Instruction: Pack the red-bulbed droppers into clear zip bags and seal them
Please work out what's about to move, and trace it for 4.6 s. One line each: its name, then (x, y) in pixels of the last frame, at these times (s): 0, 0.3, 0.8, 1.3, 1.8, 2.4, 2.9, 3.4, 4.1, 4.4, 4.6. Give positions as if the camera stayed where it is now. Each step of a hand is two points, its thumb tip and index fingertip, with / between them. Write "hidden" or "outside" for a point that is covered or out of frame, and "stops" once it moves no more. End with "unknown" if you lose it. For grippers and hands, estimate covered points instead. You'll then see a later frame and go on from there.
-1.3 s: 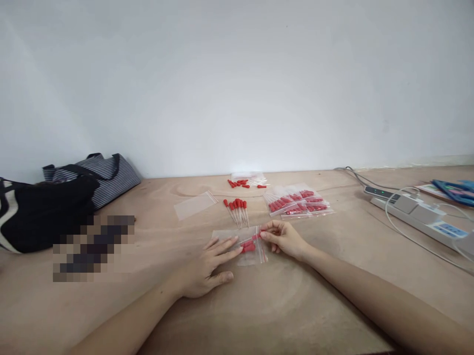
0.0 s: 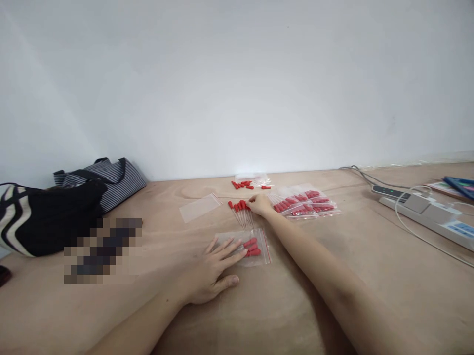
red-bulbed dropper: (250, 212) (259, 211) (280, 222) (258, 233) (250, 238) (246, 239) (246, 239) (246, 239) hidden hidden hidden
red-bulbed dropper: hidden hidden (248, 211) (248, 211) (248, 211) (248, 211) (247, 212) (281, 218) (262, 230) (255, 232) (252, 236)
right hand: (246, 204)/(248, 205) (262, 195)/(262, 196) (289, 210)/(291, 214) (263, 223)/(268, 228) (255, 232)/(254, 240) (253, 210)/(252, 209) (245, 203)/(247, 206) (292, 200)/(290, 200) (272, 218)/(275, 220) (261, 224)/(266, 229) (259, 230)/(263, 236)

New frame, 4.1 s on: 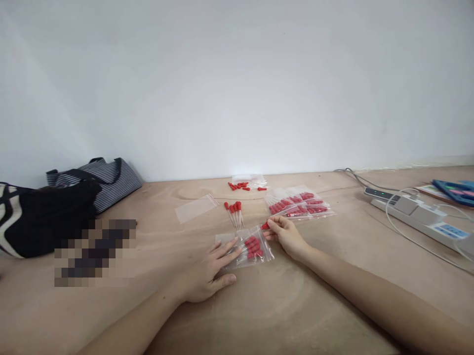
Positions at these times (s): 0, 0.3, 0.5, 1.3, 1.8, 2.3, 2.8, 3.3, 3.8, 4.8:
clear zip bag: (244, 248) (245, 248) (244, 248) (244, 248) (241, 246) (243, 250) (247, 251) (291, 241) (257, 216) (255, 213)
red-bulbed dropper: (257, 231) (250, 233) (247, 237) (244, 239) hidden hidden hidden hidden hidden hidden
right hand: (267, 220)/(270, 222) (257, 226)/(262, 230) (254, 232)/(259, 238) (252, 240)/(249, 235) (258, 239)/(256, 242) unknown

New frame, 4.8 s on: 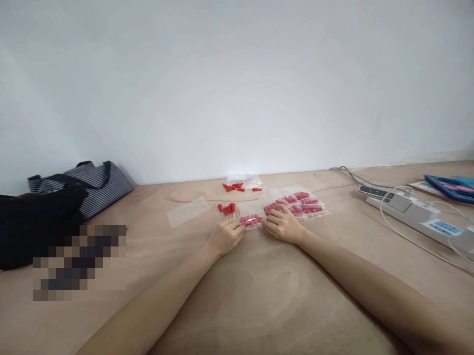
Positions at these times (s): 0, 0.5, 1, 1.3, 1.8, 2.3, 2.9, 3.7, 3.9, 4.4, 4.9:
right hand: (265, 223)/(265, 225) (268, 223)/(268, 225) (266, 222)/(267, 223) (262, 222)/(266, 226) (264, 221)/(265, 224) (260, 226)/(261, 227) (267, 222)/(268, 226) (260, 222)/(260, 225) (259, 222)/(259, 224) (254, 223)/(256, 227) (268, 220)/(270, 222)

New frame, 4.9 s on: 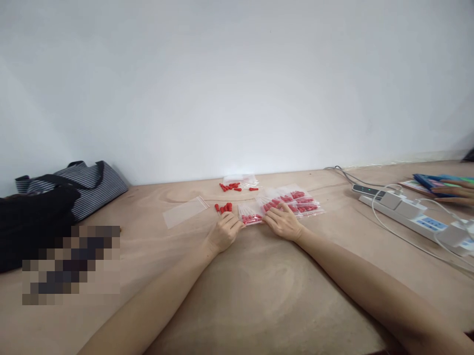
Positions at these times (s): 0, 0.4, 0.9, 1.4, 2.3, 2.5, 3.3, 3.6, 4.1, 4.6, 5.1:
clear zip bag: (184, 212) (184, 212) (183, 214) (190, 251) (217, 265) (220, 263) (220, 258) (220, 258) stops
red-bulbed dropper: hidden hidden (231, 215) (231, 215) (262, 233) (263, 231) (241, 252) (234, 258) (230, 259) (226, 259) (226, 259)
left hand: (244, 224)/(241, 230) (237, 219)/(238, 216) (192, 230)/(188, 220) (182, 278)/(189, 261) (233, 283)/(234, 245) (236, 278)/(236, 243) (236, 272)/(232, 242) (238, 272)/(235, 243) (221, 270)/(228, 253) stops
right hand: (264, 219)/(266, 221) (268, 211)/(267, 214) (254, 224)/(252, 218) (227, 213)/(232, 207) (264, 227)/(267, 213) (264, 226)/(270, 215) (250, 246)/(253, 241) (246, 254)/(244, 245) (244, 253)/(247, 242) (239, 216)/(238, 216) (229, 207)/(230, 208)

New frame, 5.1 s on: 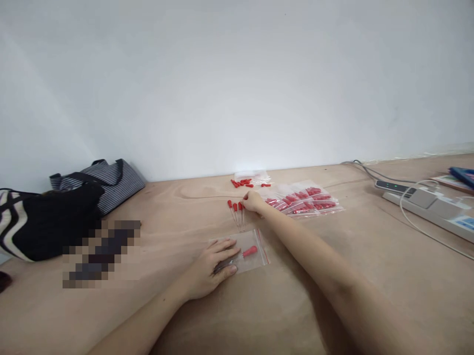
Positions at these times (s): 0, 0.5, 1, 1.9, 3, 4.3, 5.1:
red-bulbed dropper: (244, 209) (280, 226) (271, 229) (242, 246) (241, 247) hidden hidden
red-bulbed dropper: (241, 214) (241, 214) (241, 214) (241, 214) (275, 221) (249, 241) (243, 247)
right hand: (242, 203)/(242, 204) (289, 208)/(290, 208) (280, 217)/(285, 218) (255, 231)/(256, 234) (286, 211)/(283, 213) (262, 251)/(264, 243) (246, 210)/(239, 209)

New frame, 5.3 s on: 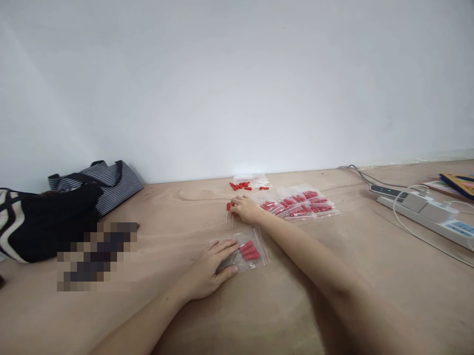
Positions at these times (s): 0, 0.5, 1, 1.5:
red-bulbed dropper: (231, 216) (264, 221) (266, 233) (245, 241)
left hand: (236, 268)/(241, 246) (236, 268)/(241, 246) (236, 267)/(239, 242) (235, 267)/(237, 236)
right hand: (234, 214)/(230, 213) (278, 216)/(271, 215) (277, 231)/(269, 232) (251, 237)/(251, 227)

